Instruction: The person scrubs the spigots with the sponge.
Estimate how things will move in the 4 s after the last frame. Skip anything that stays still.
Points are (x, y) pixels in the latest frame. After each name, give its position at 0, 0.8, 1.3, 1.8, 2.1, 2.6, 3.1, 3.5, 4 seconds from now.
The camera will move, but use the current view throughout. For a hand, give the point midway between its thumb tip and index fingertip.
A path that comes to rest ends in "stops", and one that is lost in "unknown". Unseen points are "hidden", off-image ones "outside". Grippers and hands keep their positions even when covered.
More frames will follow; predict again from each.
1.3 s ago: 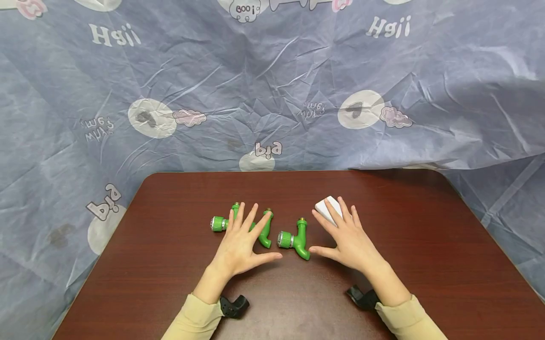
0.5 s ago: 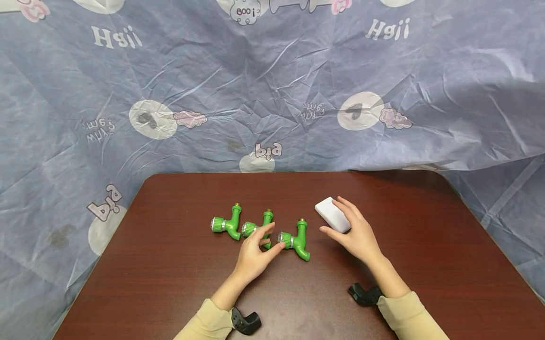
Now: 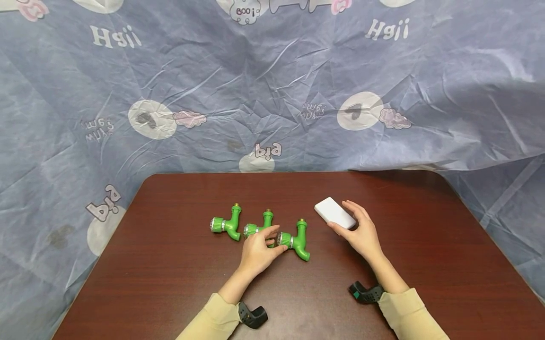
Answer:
green spigot: (298, 241) (299, 242) (300, 242) (299, 232) (296, 223) (290, 212) (296, 198) (296, 215) (294, 213)
white sponge: (335, 213) (335, 213) (338, 214) (337, 210) (333, 200) (318, 204) (297, 214) (313, 196) (317, 191)
left hand: (289, 237) (292, 240) (294, 243) (292, 236) (287, 226) (281, 215) (284, 219) stops
right hand: (343, 214) (343, 218) (348, 219) (348, 215) (347, 206) (335, 212) (315, 230) (327, 211) (332, 206)

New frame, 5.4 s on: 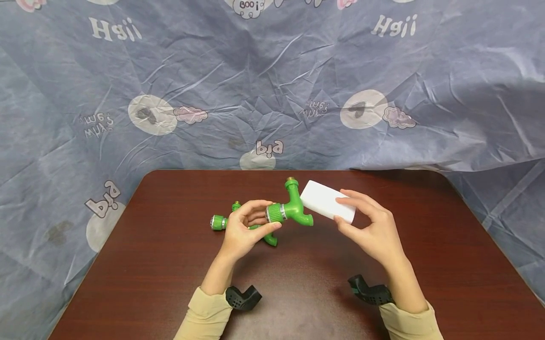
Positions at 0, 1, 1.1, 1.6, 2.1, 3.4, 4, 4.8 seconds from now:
green spigot: (293, 208) (284, 218) (285, 220) (289, 216) (290, 217) (286, 212) (284, 214) (287, 218)
white sponge: (328, 202) (309, 210) (309, 208) (317, 200) (327, 191) (313, 203) (320, 196) (313, 202)
left hand: (281, 216) (288, 222) (289, 224) (291, 225) (293, 226) (283, 212) (287, 216) (293, 221)
right hand: (344, 211) (329, 221) (327, 220) (334, 211) (341, 206) (329, 215) (331, 210) (326, 214)

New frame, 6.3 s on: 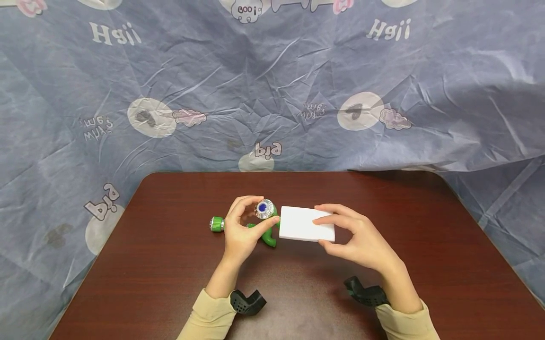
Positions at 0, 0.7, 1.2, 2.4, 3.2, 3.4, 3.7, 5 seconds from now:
green spigot: (267, 210) (269, 211) (272, 216) (275, 218) (279, 223) (280, 225) (283, 226) (282, 221)
white sponge: (307, 224) (315, 209) (302, 212) (307, 207) stops
left hand: (276, 209) (279, 211) (286, 215) (286, 216) (290, 219) (291, 224) (289, 229) (288, 219)
right hand: (324, 235) (332, 220) (322, 224) (323, 220) stops

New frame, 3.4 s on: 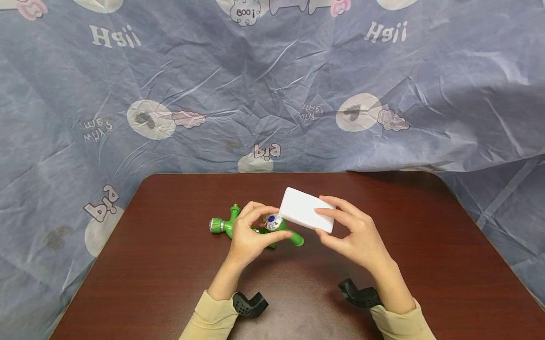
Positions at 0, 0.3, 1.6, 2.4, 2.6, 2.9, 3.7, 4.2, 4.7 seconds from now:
green spigot: (279, 226) (281, 227) (281, 222) (285, 227) (286, 227) (287, 224) (294, 220) (300, 232) (306, 240)

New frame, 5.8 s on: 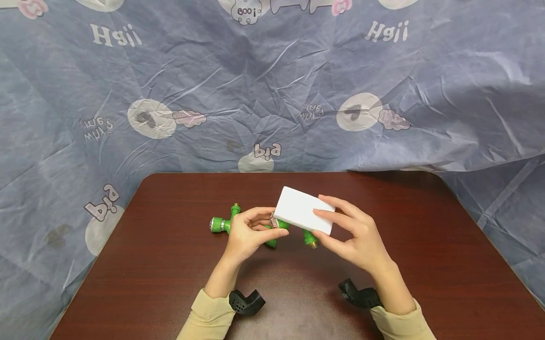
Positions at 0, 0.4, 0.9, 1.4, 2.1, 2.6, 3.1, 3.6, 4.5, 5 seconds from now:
green spigot: (307, 234) (296, 219) (291, 213) (287, 203) (285, 205) (287, 204) (289, 207) (287, 208) (278, 207) (273, 207)
white sponge: (304, 211) (308, 204) (313, 203) (318, 200) (311, 203) (318, 198) (314, 201) (314, 203) (308, 212) (305, 218)
left hand: (287, 222) (286, 221) (283, 217) (279, 213) (279, 210) (280, 208) (283, 213) (280, 209) stops
right hand: (321, 223) (324, 217) (329, 215) (334, 211) (328, 215) (333, 210) (330, 211) (331, 212) (325, 221) (322, 226)

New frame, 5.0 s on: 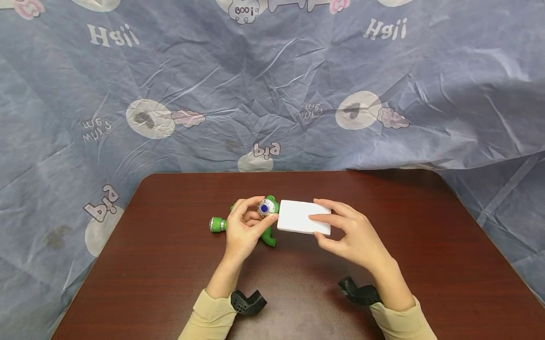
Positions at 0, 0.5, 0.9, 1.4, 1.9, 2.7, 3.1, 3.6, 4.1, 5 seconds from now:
green spigot: (272, 207) (270, 209) (270, 213) (271, 213) (276, 217) (290, 231) (290, 236) (289, 237) (288, 235) (287, 227)
white sponge: (304, 217) (304, 217) (304, 216) (306, 213) (308, 208) (315, 206) (305, 210) (303, 214) (305, 212) (320, 194)
left hand: (277, 208) (276, 211) (279, 213) (279, 220) (282, 219) (282, 214) (284, 212) (283, 212) (283, 210) (278, 210)
right hand: (321, 225) (320, 226) (319, 223) (322, 221) (326, 219) (334, 218) (324, 222) (321, 225) (322, 224) (338, 207)

